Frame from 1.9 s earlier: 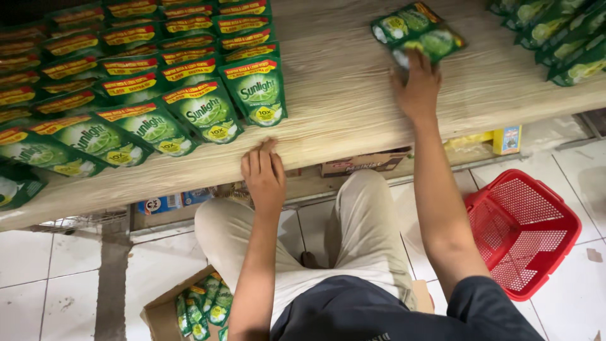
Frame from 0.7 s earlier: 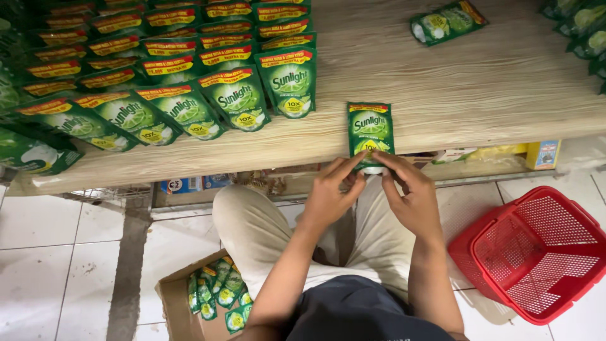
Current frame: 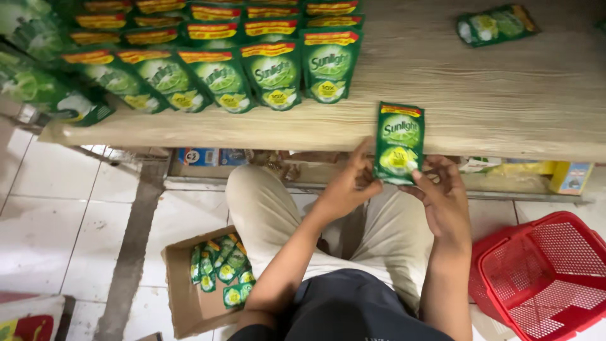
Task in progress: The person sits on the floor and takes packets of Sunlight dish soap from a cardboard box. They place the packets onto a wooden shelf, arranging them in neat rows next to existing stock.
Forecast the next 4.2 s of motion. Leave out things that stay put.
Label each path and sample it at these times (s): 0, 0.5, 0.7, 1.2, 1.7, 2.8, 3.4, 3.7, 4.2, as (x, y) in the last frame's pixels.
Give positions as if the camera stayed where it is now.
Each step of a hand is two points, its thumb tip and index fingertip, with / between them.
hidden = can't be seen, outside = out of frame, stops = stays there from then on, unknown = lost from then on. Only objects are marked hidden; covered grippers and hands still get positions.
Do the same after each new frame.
green Sunlight dish soap packet: (399, 143) (327, 179) (240, 213) (124, 270) (118, 273) (288, 163) (336, 126) (318, 78) (318, 82)
left hand: (382, 186)/(373, 139) (321, 221)/(317, 185) (244, 218)/(247, 205) (131, 267)/(140, 258) (115, 269)/(122, 257) (276, 148)/(279, 141) (308, 111)/(310, 93) (287, 118)/(286, 100) (309, 130)/(298, 105)
right hand: (416, 174)/(429, 155) (336, 202)/(332, 178) (260, 231)/(252, 208) (138, 247)/(136, 238) (126, 245)/(130, 242) (311, 140)/(310, 136) (359, 110)/(354, 112) (325, 82)/(334, 77) (313, 107)/(331, 98)

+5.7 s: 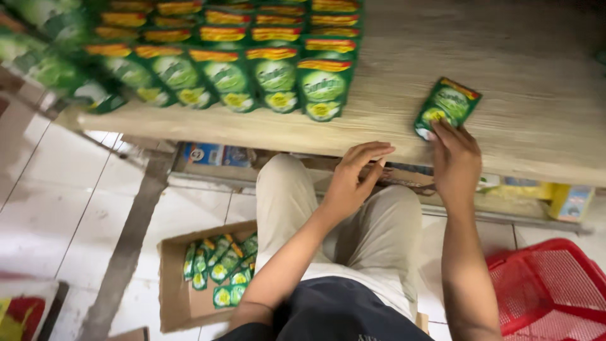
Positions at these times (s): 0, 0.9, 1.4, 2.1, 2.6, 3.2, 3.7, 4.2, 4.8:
green Sunlight dish soap packet: (446, 109) (354, 135) (364, 136) (418, 101) (404, 49) (394, 48) (377, 15) (342, 37) hidden
left hand: (381, 163)/(391, 148) (346, 173)/(350, 151) (348, 177)/(342, 140) (372, 135)/(370, 115) (364, 134)/(365, 121) (362, 130)/(357, 126) (361, 130)/(356, 122) (331, 153)/(331, 140) (230, 285)/(218, 278)
right hand: (429, 135)/(434, 120) (368, 169)/(358, 153) (377, 178)/(396, 145) (427, 128)/(426, 122) (410, 88)/(411, 78) (393, 78)/(396, 72) (373, 48)/(380, 36) (378, 55)/(380, 39) (250, 239)/(225, 228)

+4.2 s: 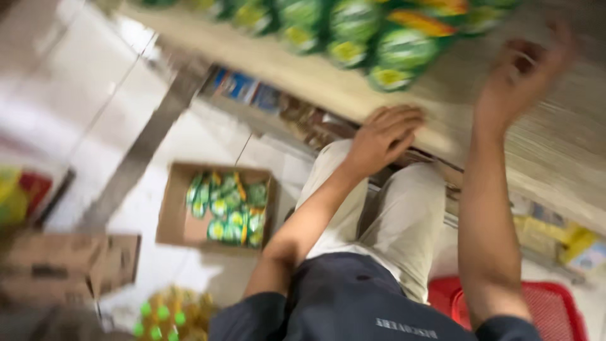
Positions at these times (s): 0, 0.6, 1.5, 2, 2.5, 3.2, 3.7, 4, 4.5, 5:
left hand: (411, 136)/(418, 123) (232, 218)/(222, 207) (255, 166)/(257, 151) (266, 176)/(268, 168) (268, 175)/(263, 149) (256, 172)/(246, 167) (265, 180)/(263, 158) (266, 182)/(264, 158) (275, 181)/(267, 175) (269, 189)/(266, 180)
right hand: (516, 51)/(533, 34) (267, 184)/(248, 164) (278, 177)/(269, 160) (276, 174)/(271, 160) (278, 174)/(271, 161) (278, 174)/(273, 163) (278, 175)/(273, 165) (279, 175)/(275, 166) (282, 176)/(279, 169) (284, 176)/(282, 168)

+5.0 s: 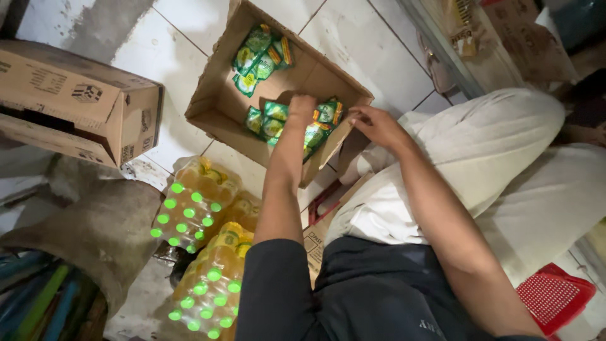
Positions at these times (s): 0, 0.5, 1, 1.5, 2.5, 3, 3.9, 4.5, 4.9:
green Sunlight dish soap packet: hidden (284, 90) (337, 76) outside outside outside outside outside outside
green Sunlight dish soap packet: hidden hidden (362, 118) (580, 157) outside outside hidden hidden hidden
pair of green Sunlight packets: hidden hidden (302, 116) outside outside hidden hidden hidden hidden
left hand: (312, 120)/(312, 108) (290, 109)/(285, 98) (336, 125)/(320, 92) outside outside outside outside outside outside
right hand: (352, 121)/(349, 109) (356, 117)/(356, 103) (379, 144)/(415, 74) outside outside outside outside outside outside

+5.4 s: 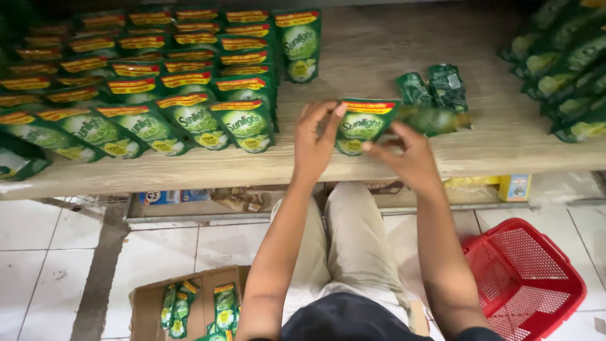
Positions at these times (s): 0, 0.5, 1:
green Sunlight dish soap packet: (363, 125) (337, 99) (303, 71)
left hand: (344, 108)/(342, 107) (312, 129)/(311, 110) (316, 135)/(308, 119)
right hand: (371, 141)/(375, 131) (335, 118)/(343, 116) (300, 100)/(314, 84)

